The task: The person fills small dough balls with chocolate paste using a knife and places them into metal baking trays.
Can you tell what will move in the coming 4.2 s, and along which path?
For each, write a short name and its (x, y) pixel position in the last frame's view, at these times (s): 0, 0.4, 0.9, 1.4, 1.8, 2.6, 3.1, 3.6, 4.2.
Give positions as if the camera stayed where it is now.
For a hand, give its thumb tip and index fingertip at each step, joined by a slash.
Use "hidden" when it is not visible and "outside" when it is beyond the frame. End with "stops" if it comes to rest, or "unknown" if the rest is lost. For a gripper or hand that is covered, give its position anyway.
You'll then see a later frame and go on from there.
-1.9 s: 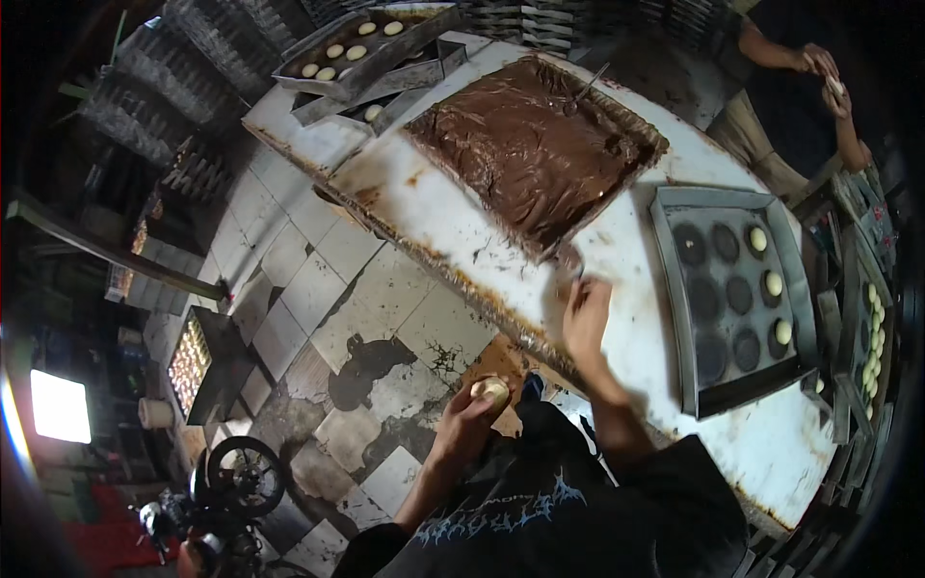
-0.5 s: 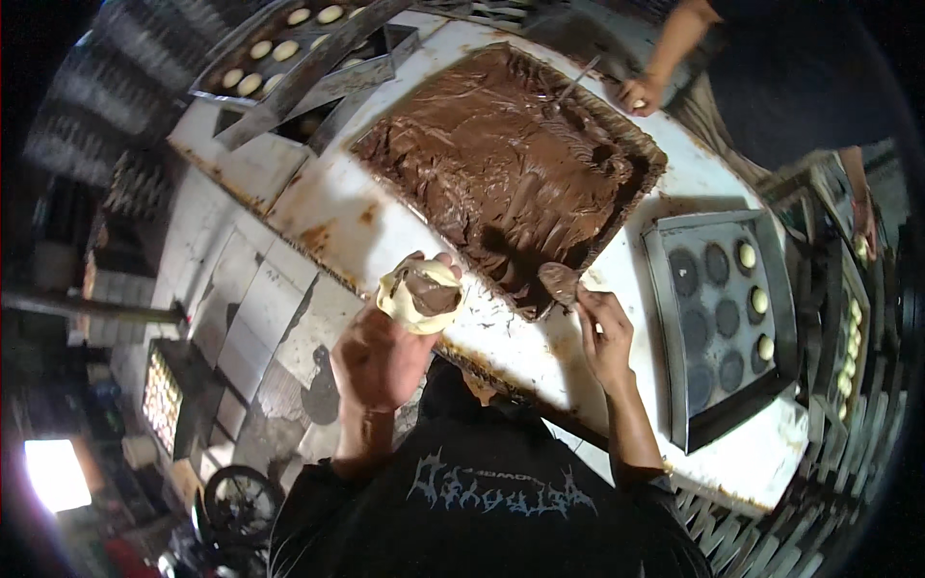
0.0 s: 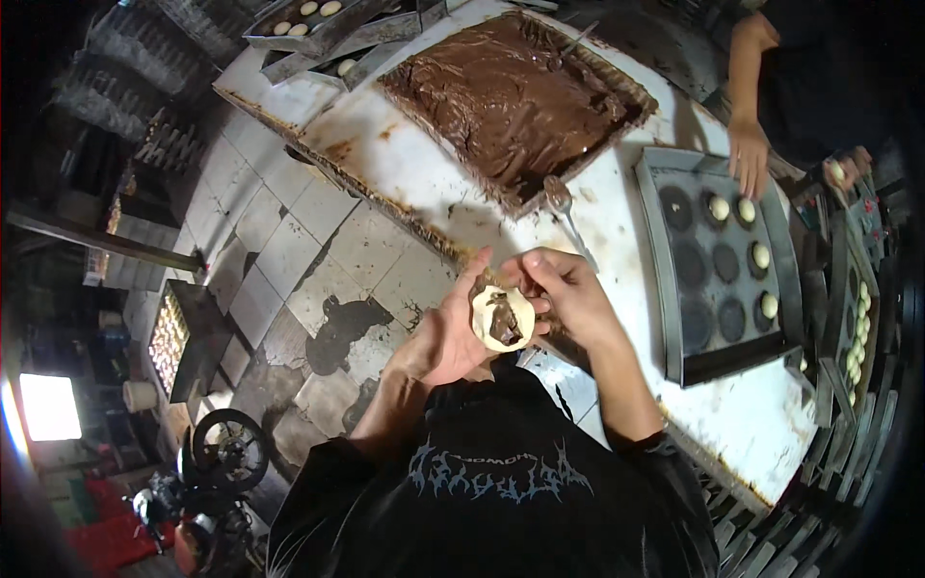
small dough ball: (502, 318) (486, 442) (629, 498) (725, 521) (748, 488) (726, 449) (743, 418) (756, 412) (691, 314)
left hand: (430, 313)/(490, 241) (469, 458)/(507, 390) (615, 473)/(639, 469) (715, 509)/(730, 488) (735, 491)/(741, 475) (728, 430)/(733, 429) (735, 424)/(750, 397) (684, 423)/(684, 400) (663, 448)/(675, 419)
right hand: (527, 263)/(512, 275) (511, 456)/(509, 437) (613, 518)/(633, 510) (734, 513)/(734, 505) (745, 494)/(753, 490) (717, 464)/(729, 456) (760, 422)/(759, 416) (752, 405)/(746, 410) (688, 331)/(693, 308)

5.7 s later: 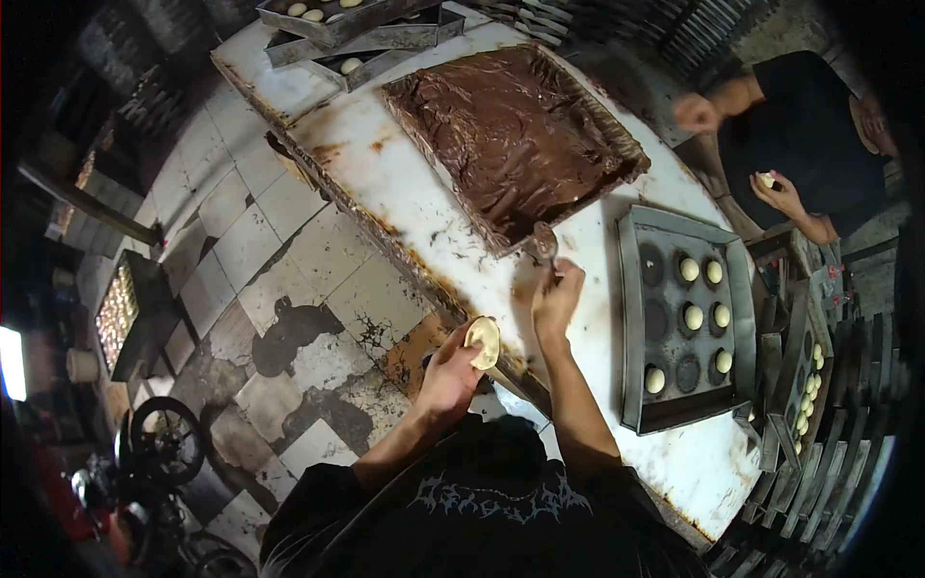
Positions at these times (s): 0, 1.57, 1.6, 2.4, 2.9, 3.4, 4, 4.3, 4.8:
small dough ball: (483, 344) (540, 356) (550, 360) (672, 426) (706, 444) (711, 417) (689, 373) stops
left hand: (480, 344)/(485, 321) (537, 348)/(536, 297) (546, 353)/(545, 307) (688, 469)/(707, 451) (612, 471)/(624, 448) (594, 464)/(611, 448) (587, 492)/(587, 471) (636, 498)/(646, 478) (638, 477)/(638, 459)
right hand: (552, 272)/(562, 259) (553, 354)/(552, 345) (559, 376)/(563, 360) (709, 466)/(707, 459) (709, 432)/(700, 437) (713, 421)/(715, 411) (804, 403)/(808, 406) (810, 399)/(806, 401) (786, 399)/(788, 403)

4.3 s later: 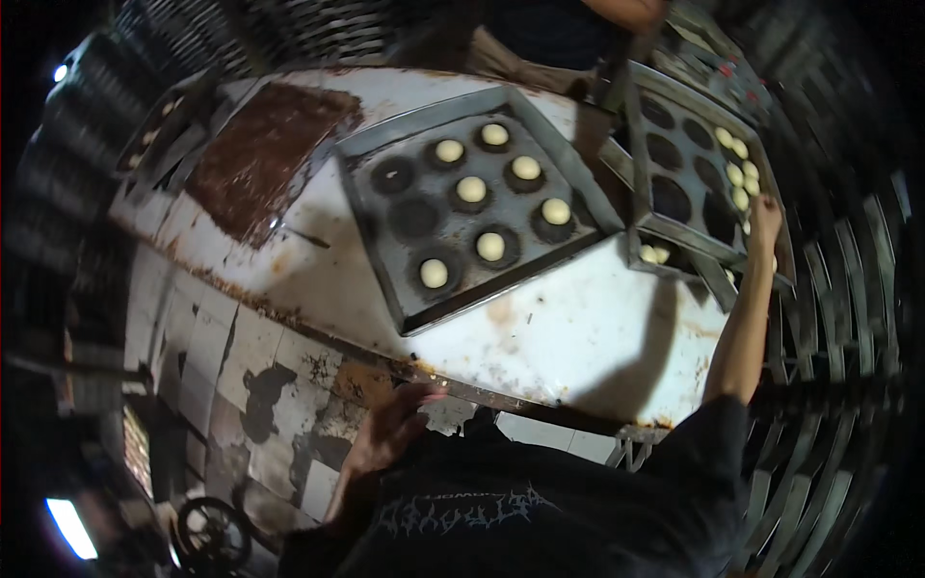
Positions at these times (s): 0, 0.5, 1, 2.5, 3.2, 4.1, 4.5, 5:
metal spoon: (296, 233) (296, 233) (296, 233) (244, 219) (272, 219) (287, 243) stops
small dough ball: hidden hidden (750, 205) (231, 270) (188, 234) (344, 340) (546, 340) (575, 391)
left hand: (426, 411)/(433, 384) (380, 380)/(395, 362) (378, 408)/(388, 396) (216, 280)/(226, 263) (169, 244)/(180, 222) (336, 339)/(351, 311) (563, 347)/(561, 323) (431, 386)/(437, 359)
right hand: (750, 195)/(748, 199) (713, 213)/(724, 216) (736, 204)/(739, 206) (242, 217)/(248, 219) (274, 228)/(266, 217) (344, 348)/(338, 327) (548, 403)/(548, 381) (570, 370)/(574, 368)

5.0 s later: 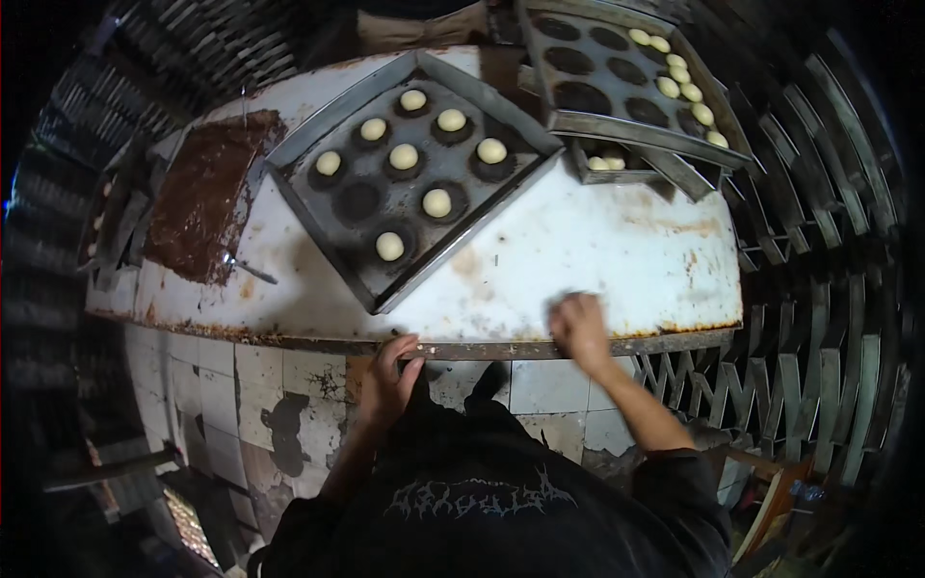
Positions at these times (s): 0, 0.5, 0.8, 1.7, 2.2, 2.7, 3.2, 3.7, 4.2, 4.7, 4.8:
metal spoon: (247, 267) (247, 267) (247, 267) (247, 267) (247, 267) (247, 267) (247, 267) (247, 267) (245, 255) (219, 209) (213, 217)
small dough ball: (567, 321) (562, 321) (383, 194) (349, 202) (349, 202) (349, 202) (349, 202) hidden hidden hidden hidden
small dough ball: hidden hidden hidden (710, 130) (422, 330) (288, 357) (301, 347) (282, 351) (266, 355) (223, 325) (221, 325)
square metal baking tray: (405, 165) (405, 165) (405, 165) (405, 165) (405, 165) (389, 167) (364, 214) (371, 262) stops
left hand: (418, 356)/(416, 328) (351, 362)/(361, 346) (330, 370)/(338, 351) (452, 404)/(456, 380) (394, 344)/(410, 323) (254, 369)/(258, 337) (265, 353)/(278, 326) (307, 387)/(311, 363) (234, 364)/(235, 345) (188, 331)/(197, 313) (186, 328)/(197, 313)
right hand: (554, 300)/(557, 298) (552, 325)/(554, 303) (378, 205)/(382, 187) (703, 124)/(709, 126) (431, 400)/(417, 396) (337, 274)/(351, 253) (337, 268)/(338, 262) (290, 371)/(288, 359) (246, 268)/(249, 251) (212, 210)/(227, 212) (211, 223)/(221, 223)

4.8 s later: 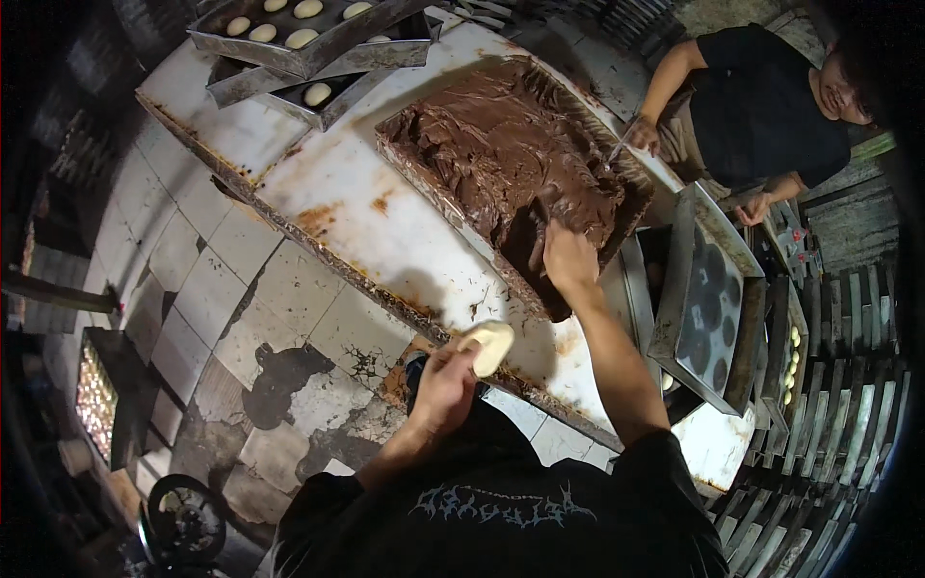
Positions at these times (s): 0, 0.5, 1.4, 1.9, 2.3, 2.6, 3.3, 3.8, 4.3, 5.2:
metal spoon: (549, 217) (577, 300) (602, 340) (602, 340) (602, 340) (602, 340) (602, 340) (602, 340) (602, 340) (548, 214)
small dough ball: (486, 348) (489, 275) (677, 456) (702, 444) (675, 458) (693, 424) (704, 350) stops
small dough ball: hidden hidden hidden hidden hidden hidden hidden (782, 385) (677, 445) (485, 364)
left hand: (473, 344)/(486, 326) (456, 297)/(486, 247) (679, 446)/(689, 434) (712, 447)/(714, 433) (646, 468)/(648, 446) (636, 480)/(644, 457) (630, 462)/(636, 436) (640, 468)/(637, 457) (683, 447)/(684, 433) (487, 382)/(489, 346)
right hand: (555, 228)/(554, 233) (589, 315)/(587, 302) (674, 481)/(688, 474) (685, 476)/(692, 465) (684, 447)/(680, 444) (697, 416)/(693, 419) (713, 352)/(719, 340) (784, 378)/(788, 378) (672, 484)/(672, 481) (553, 217)/(561, 224)

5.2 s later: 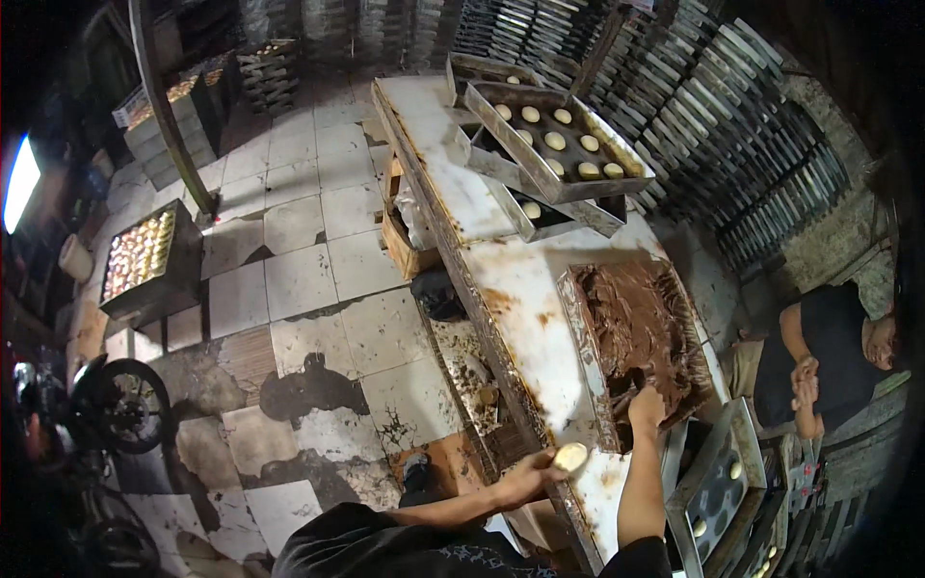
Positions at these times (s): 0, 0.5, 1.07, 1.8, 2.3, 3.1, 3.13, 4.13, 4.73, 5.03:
metal spoon: (639, 383) (633, 428) (631, 464) (625, 477) (625, 477) (625, 477) (625, 477) (625, 477) (618, 430) (642, 383)
small dough ball: (569, 458) (618, 405) (566, 489) outside outside (705, 554) stops
small dough ball: hidden hidden hidden hidden hidden hidden hidden (645, 557) (583, 484) (594, 460)
left hand: (569, 469)/(574, 449) (607, 392)/(627, 398) (577, 500)/(588, 476) outside outside outside outside (642, 563)/(650, 548) (590, 496)/(594, 476) (595, 461)/(597, 450)
right hand: (642, 386)/(644, 394) (640, 452)/(642, 445) (634, 492)/(627, 482) outside outside (708, 559)/(714, 550) (712, 557)/(719, 548) outside (625, 446)/(625, 443) (648, 385)/(644, 387)

